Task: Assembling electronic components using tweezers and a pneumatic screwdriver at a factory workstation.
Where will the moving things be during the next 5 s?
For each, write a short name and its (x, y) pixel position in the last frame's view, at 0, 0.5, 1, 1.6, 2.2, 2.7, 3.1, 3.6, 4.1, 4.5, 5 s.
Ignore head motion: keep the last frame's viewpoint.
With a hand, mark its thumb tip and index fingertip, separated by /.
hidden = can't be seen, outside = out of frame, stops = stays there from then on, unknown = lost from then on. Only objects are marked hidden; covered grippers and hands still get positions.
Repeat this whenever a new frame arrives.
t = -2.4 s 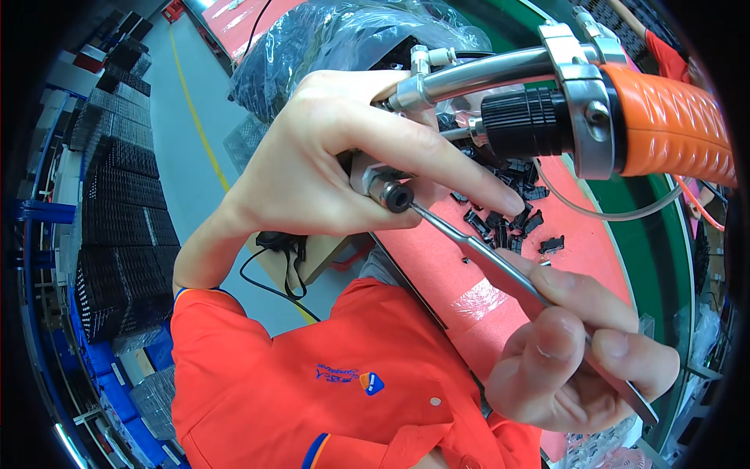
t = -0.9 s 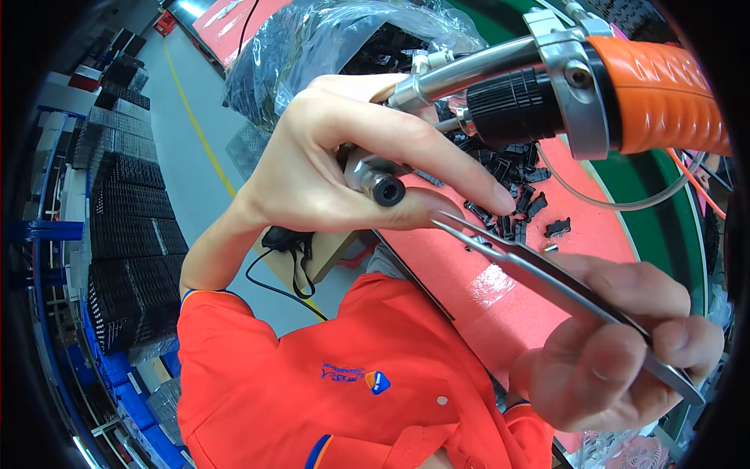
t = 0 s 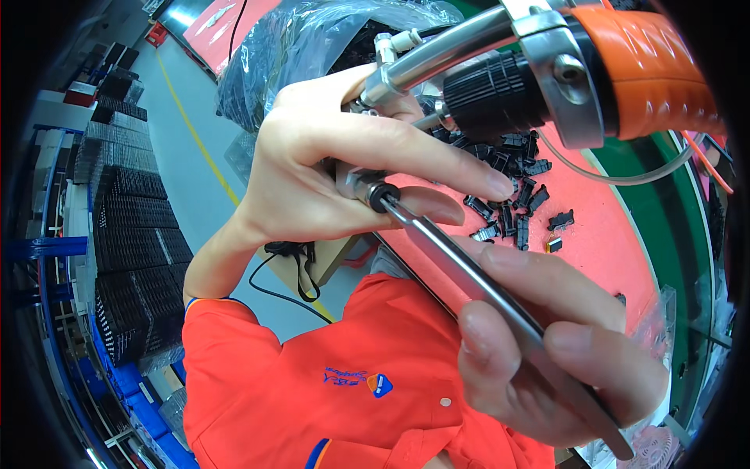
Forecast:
metal tweezers: (504, 305) (495, 313) (494, 305) (497, 310) (524, 313) (568, 289) (595, 289) (547, 309) (537, 301) (513, 294) (514, 289)
orange pneumatic screwdriver: (621, 73) (613, 75) (617, 78) (622, 83) (610, 77) (609, 67) (606, 66) (612, 86) (614, 87) (612, 83) (622, 89)
left hand: (423, 226)/(453, 177) (411, 197)/(458, 177) (421, 226)/(468, 184) (429, 231)/(483, 185) (428, 224)/(471, 179) (433, 233)/(443, 186) (425, 227)/(443, 188) (424, 233)/(471, 193) (443, 216)/(484, 183) (436, 200)/(468, 180) (437, 208)/(470, 186)
right hand: (460, 316)/(559, 296) (429, 311)/(523, 276) (452, 309)/(533, 276) (460, 307)/(542, 291) (517, 328)/(602, 323) (612, 322)/(656, 318) (644, 320)/(678, 305) (548, 349)/(643, 313) (474, 316)/(588, 288) (439, 267)/(530, 237) (462, 283)/(558, 259)

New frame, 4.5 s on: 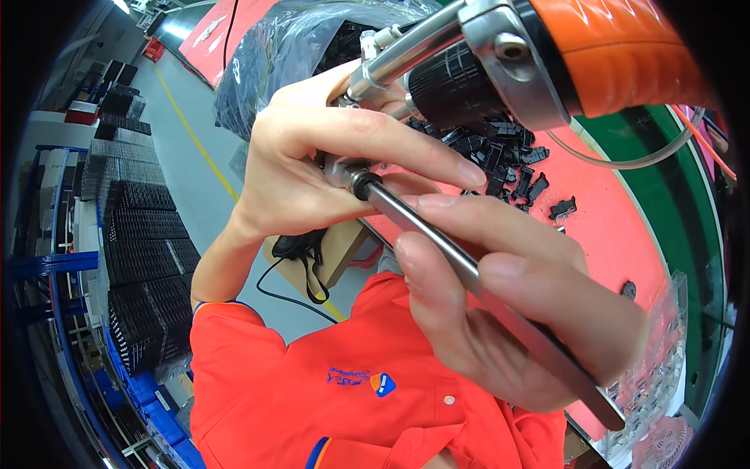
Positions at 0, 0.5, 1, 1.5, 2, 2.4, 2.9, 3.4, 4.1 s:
metal tweezers: (486, 287) (484, 282) (532, 262) (532, 266) (536, 278) (546, 284) (553, 325) (569, 324) (536, 248)
orange pneumatic screwdriver: (588, 53) (598, 57) (592, 51) (592, 53) (585, 62) (576, 53) (634, 32) hidden hidden
left hand: (415, 195)/(444, 171) (416, 202)/(446, 177) (417, 202)/(440, 174) (424, 220)/(435, 180) (404, 217)/(440, 183) (388, 250)/(409, 190) (319, 271)/(348, 198) (307, 330)/(314, 217) (295, 324)/(313, 225)
right hand: (415, 261)/(489, 224) (437, 277)/(522, 246) (475, 261)/(582, 231) (522, 244)/(629, 230) (515, 299)/(624, 273) (532, 299)/(619, 282) (541, 356)/(620, 321) (563, 438)/(667, 357) unknown

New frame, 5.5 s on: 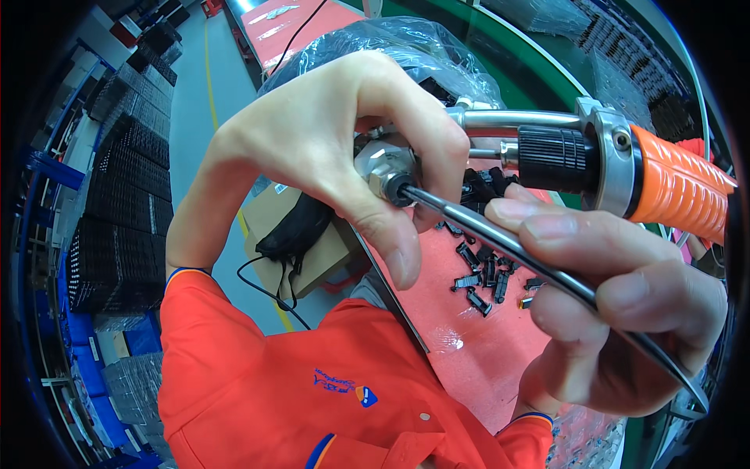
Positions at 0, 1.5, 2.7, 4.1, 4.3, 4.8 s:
metal tweezers: (557, 278) (572, 308) (583, 318) (570, 277) (567, 271) (552, 257)
orange pneumatic screwdriver: (664, 182) (660, 189) (673, 144) (619, 168) (629, 170) (620, 163)
left hand: (376, 294)/(416, 220) (378, 291)/(416, 221) (341, 243)/(355, 181) (435, 239)/(414, 225) (444, 236)/(431, 224) (435, 248)/(438, 225)
right hand: (517, 317)/(604, 288) (537, 353)/(620, 344) (582, 386)/(639, 355) (589, 325)/(638, 283) (593, 321)/(639, 278) (556, 314)/(611, 263)

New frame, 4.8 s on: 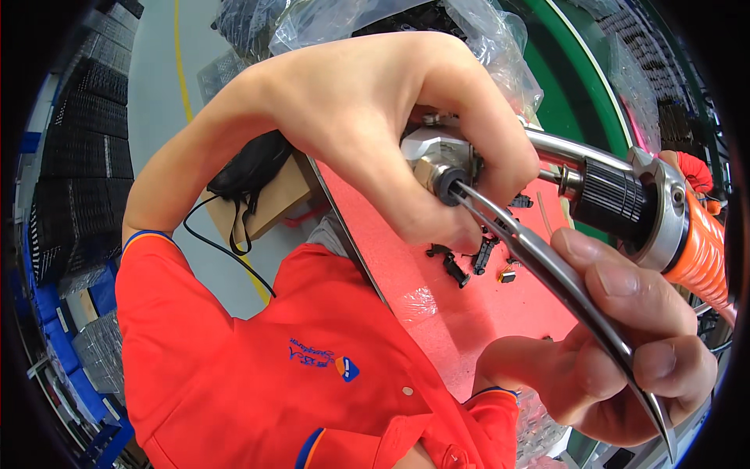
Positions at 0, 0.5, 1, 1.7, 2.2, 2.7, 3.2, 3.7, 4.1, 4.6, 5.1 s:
metal tweezers: (580, 305) (578, 308) (580, 315) (597, 328) (629, 331) (601, 354) (556, 359) (558, 359) (556, 379) (550, 369) (553, 352)
orange pneumatic screwdriver: (701, 244) (697, 247) (692, 248) (693, 249) (691, 247) (683, 259) (676, 288) (669, 304) (668, 298) hidden hidden
left hand: (428, 254)/(435, 219) (419, 276)/(447, 219) (435, 267)/(456, 208) (429, 245)/(457, 217) (446, 234)/(451, 213) (443, 245)/(426, 222) (441, 248)/(439, 221) (436, 259)/(430, 230) (440, 261)/(435, 231) (446, 233)/(441, 192) unknown
right hand: (565, 373)/(644, 349) (585, 357)/(654, 322) (532, 349)/(611, 289) (536, 364)/(621, 344) (578, 330)/(649, 313) (597, 356)/(607, 359) (547, 356)/(552, 352) (548, 364)/(553, 359) (548, 371)/(554, 366) (546, 364)/(551, 361) (545, 345)/(551, 341)

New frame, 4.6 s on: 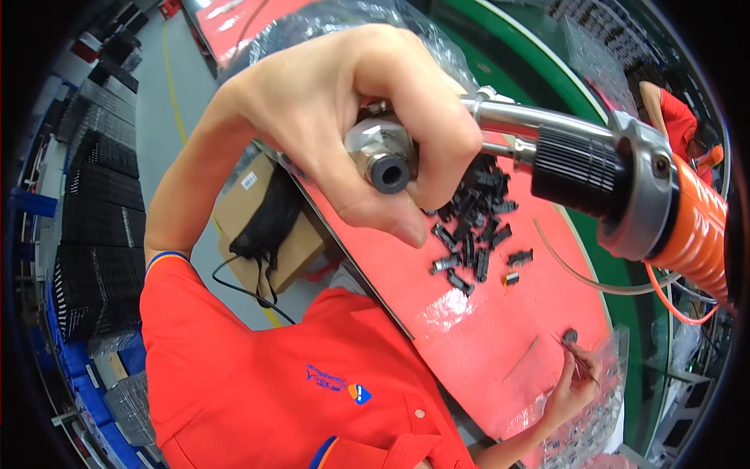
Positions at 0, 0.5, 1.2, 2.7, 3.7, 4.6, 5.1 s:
metal tweezers: (577, 359) (575, 342) (552, 361) (552, 361) (552, 361) (559, 357) (648, 330)
orange pneumatic screwdriver: hidden hidden (649, 240) (600, 309) (605, 321) (638, 248) (638, 248)
left hand: (394, 223)/(378, 194) (348, 274)/(335, 165) (498, 251)/(516, 265) (533, 298)/(542, 286) (514, 317)/(522, 316) (517, 348)/(525, 349) (507, 341)/(520, 340)
right hand: (573, 356)/(577, 352) (567, 338)/(572, 333) (569, 362)/(583, 355) (671, 280)/(652, 253) (647, 312)/(642, 292) (543, 353)/(563, 348) (656, 321)/(658, 320)

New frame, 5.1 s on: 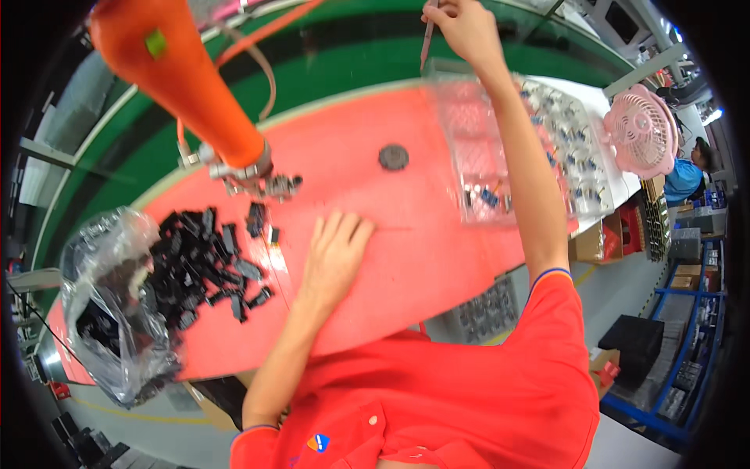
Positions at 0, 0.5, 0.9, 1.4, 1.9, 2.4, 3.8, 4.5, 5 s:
metal tweezers: (429, 29) (423, 5) outside hidden hidden hidden hidden hidden hidden
dark gray round disc: (394, 157) (394, 157) (394, 157) (394, 157) (343, 195) (290, 225) (407, 255) hidden hidden
thin metal needle: (384, 229) (382, 233) (380, 235) (353, 253) (323, 273) (315, 285) (302, 286) (336, 266) (334, 264)
left hand: (360, 244)/(367, 227) (359, 246)/(366, 238) (358, 251)/(362, 238) (355, 247)/(359, 237) (304, 295)/(305, 280) (294, 305)/(292, 293) (290, 308)/(287, 294) (325, 286)/(330, 276) (320, 286)/(324, 274)
right hand: (430, 13)/(432, 9) (428, 6)/(426, 13) outside (353, 75)/(354, 66) (351, 201)/(338, 174) (306, 238)/(289, 215) (414, 272)/(412, 249) outside unknown

